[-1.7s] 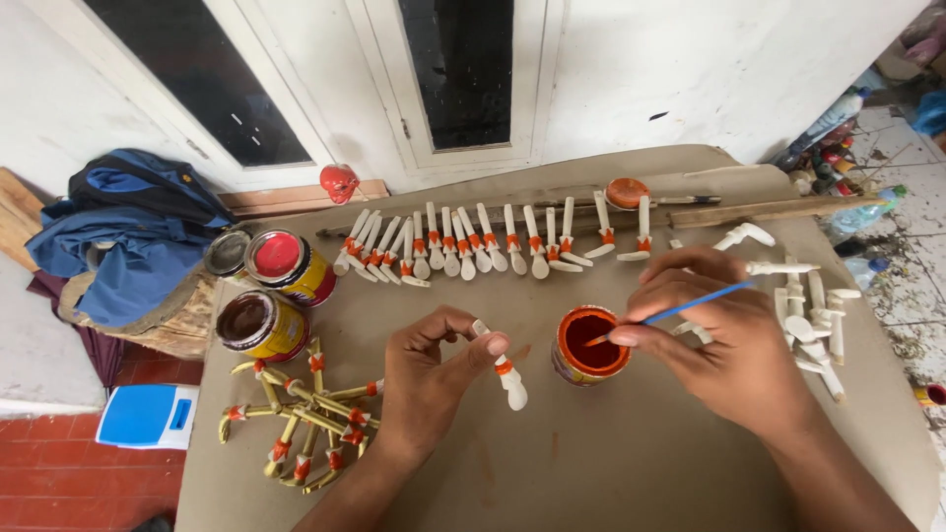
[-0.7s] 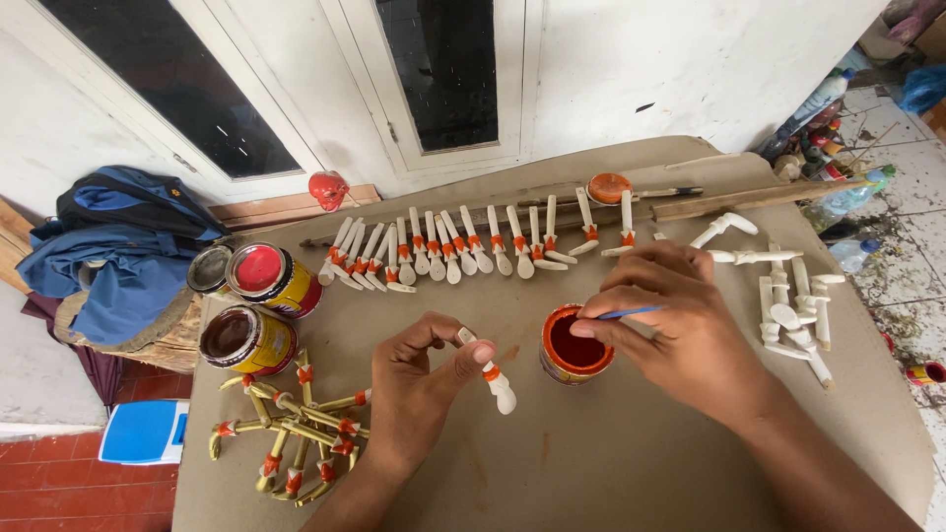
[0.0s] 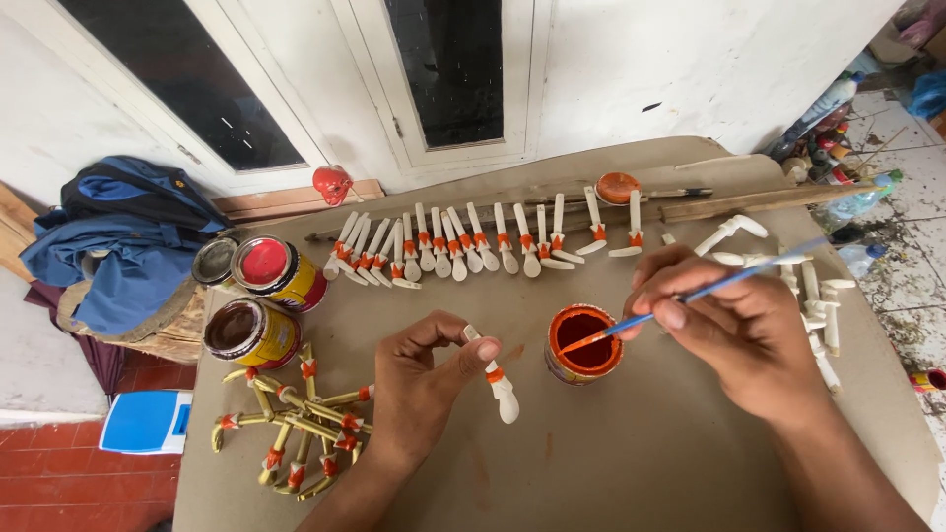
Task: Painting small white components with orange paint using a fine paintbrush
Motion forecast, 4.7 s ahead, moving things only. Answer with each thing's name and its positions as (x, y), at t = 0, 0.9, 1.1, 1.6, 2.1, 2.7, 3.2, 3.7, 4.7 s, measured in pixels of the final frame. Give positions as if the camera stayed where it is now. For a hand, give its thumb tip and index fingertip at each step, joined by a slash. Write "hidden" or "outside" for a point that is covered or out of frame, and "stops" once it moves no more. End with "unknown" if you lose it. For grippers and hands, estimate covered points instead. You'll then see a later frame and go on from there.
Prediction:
blue fine paintbrush: (692, 294) (659, 425) (656, 424) (657, 428) (657, 428) (658, 430) (662, 434) stops
left hand: (494, 342)/(476, 358) (506, 355)/(481, 365) stops
right hand: (663, 314)/(639, 307) (569, 414)/(610, 417) (566, 411)/(606, 414) (568, 413)/(611, 418) (565, 411)/(604, 415) (567, 413)/(606, 420) (567, 417)/(617, 425) (569, 406)/(614, 418) (569, 415)/(619, 423)

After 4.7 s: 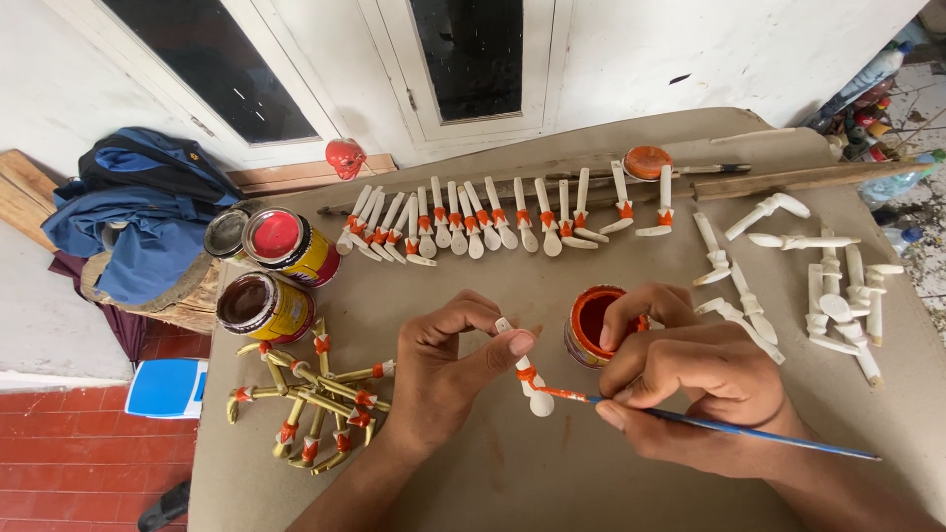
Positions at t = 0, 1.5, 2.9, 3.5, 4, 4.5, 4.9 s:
blue fine paintbrush: (704, 423) (707, 433) (705, 437) (709, 441) (708, 434) stops
left hand: (529, 340)/(510, 350) (536, 343)/(507, 353) (541, 350)/(512, 358) stops

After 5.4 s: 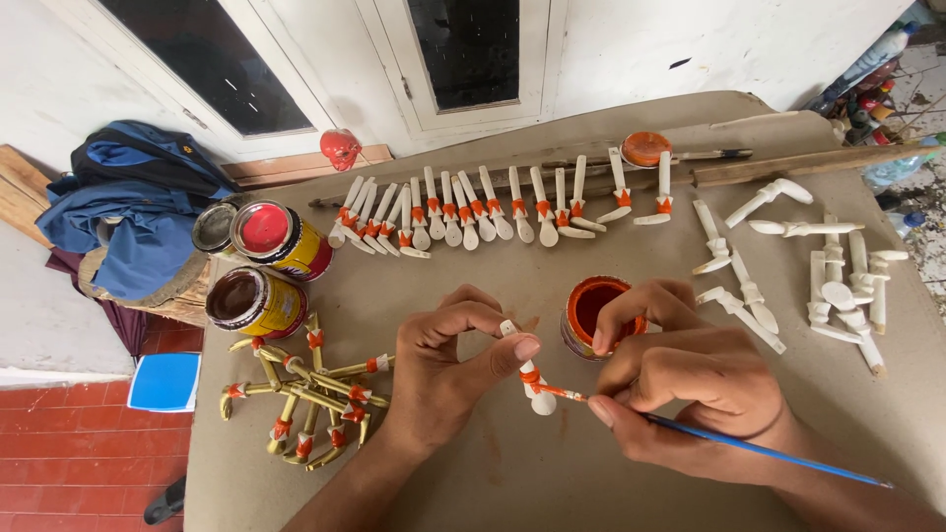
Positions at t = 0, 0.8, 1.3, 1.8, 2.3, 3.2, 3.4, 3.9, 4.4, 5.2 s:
left hand: (537, 346)/(517, 350) (536, 346)/(508, 352) (536, 346)/(506, 351) (536, 346)/(508, 351) (536, 346)/(504, 353) (539, 346)/(500, 362) (539, 345)/(497, 359) (536, 346)/(498, 360) (539, 345)/(496, 363) (538, 343)/(485, 367)

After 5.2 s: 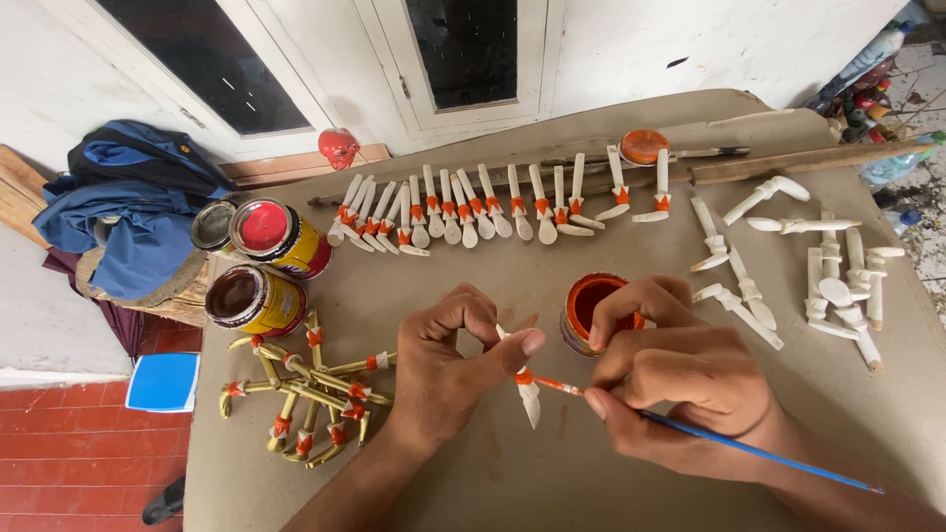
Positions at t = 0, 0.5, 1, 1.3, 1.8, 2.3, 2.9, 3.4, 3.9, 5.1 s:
blue fine paintbrush: (702, 434) (691, 439) (694, 443) (700, 433) (705, 425) (692, 445) (681, 453) (681, 458) (667, 469) (699, 439)
right hand: (585, 389)/(644, 413) (573, 397)/(628, 417) (578, 397)/(632, 420) (582, 397)/(640, 413) (586, 390)/(649, 407) (569, 403)/(627, 424) (566, 400)/(622, 428) (567, 391)/(641, 422) (562, 398)/(635, 430) (584, 380)/(644, 412)

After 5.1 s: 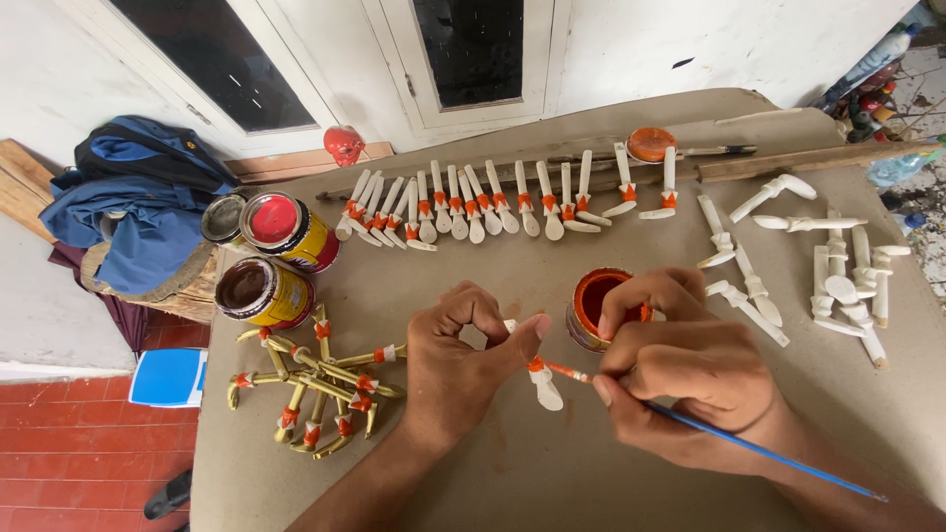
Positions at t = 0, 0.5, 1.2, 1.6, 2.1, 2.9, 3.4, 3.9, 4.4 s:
blue fine paintbrush: (707, 429) (705, 409) (727, 404) (740, 384) (744, 394) (705, 382) (761, 393) (824, 365) (833, 369)
small white component with orange band: (537, 365) (536, 367) (544, 360) (548, 358) (552, 358) (550, 374) (616, 358) (656, 335) (662, 335)
left hand: (543, 322)/(491, 354) (545, 327)/(494, 355) (550, 335)/(513, 351) (545, 330)/(514, 349) (545, 331)/(523, 350) (600, 397)/(563, 371) (581, 441)/(533, 328) (571, 365)/(531, 273) (568, 376)/(522, 291)
right hand: (592, 371)/(652, 401) (591, 361)/(657, 385) (604, 364)/(669, 388) (617, 347)/(690, 368) (617, 365)/(692, 382) (605, 379)/(596, 341) (636, 373)/(646, 363) (681, 337)/(717, 336) (677, 333)/(712, 332)

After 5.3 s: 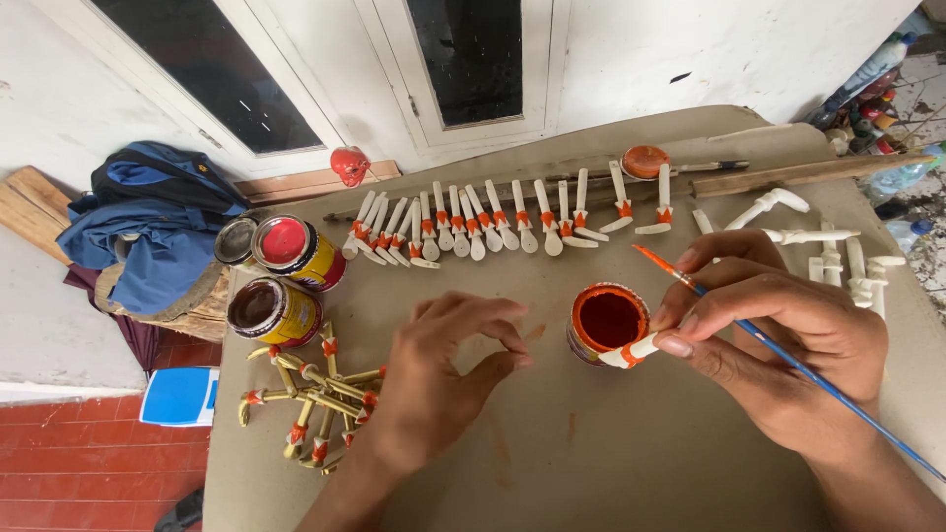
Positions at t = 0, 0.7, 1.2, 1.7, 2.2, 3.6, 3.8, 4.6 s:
blue fine paintbrush: (786, 359) (792, 359) (783, 357) (789, 360) (794, 358) (823, 313) (795, 288) (684, 295)
small white component with orange band: (636, 352) (638, 349) (633, 349) (634, 352) (639, 350) (523, 374) (517, 359) (526, 369)
left hand: (529, 357)/(524, 312) (506, 396)/(547, 364) (477, 410)/(540, 335) (486, 399)/(547, 353) (493, 403)/(533, 362) (526, 354)/(537, 333) (522, 353)/(520, 335) (537, 356)/(526, 338)
right hand: (658, 343)/(689, 342) (658, 338)/(686, 340) (655, 339)/(680, 339) (657, 338)/(683, 338) (660, 338)/(687, 335) (734, 305)/(698, 308) (679, 319)/(700, 306) (629, 314)/(633, 308)

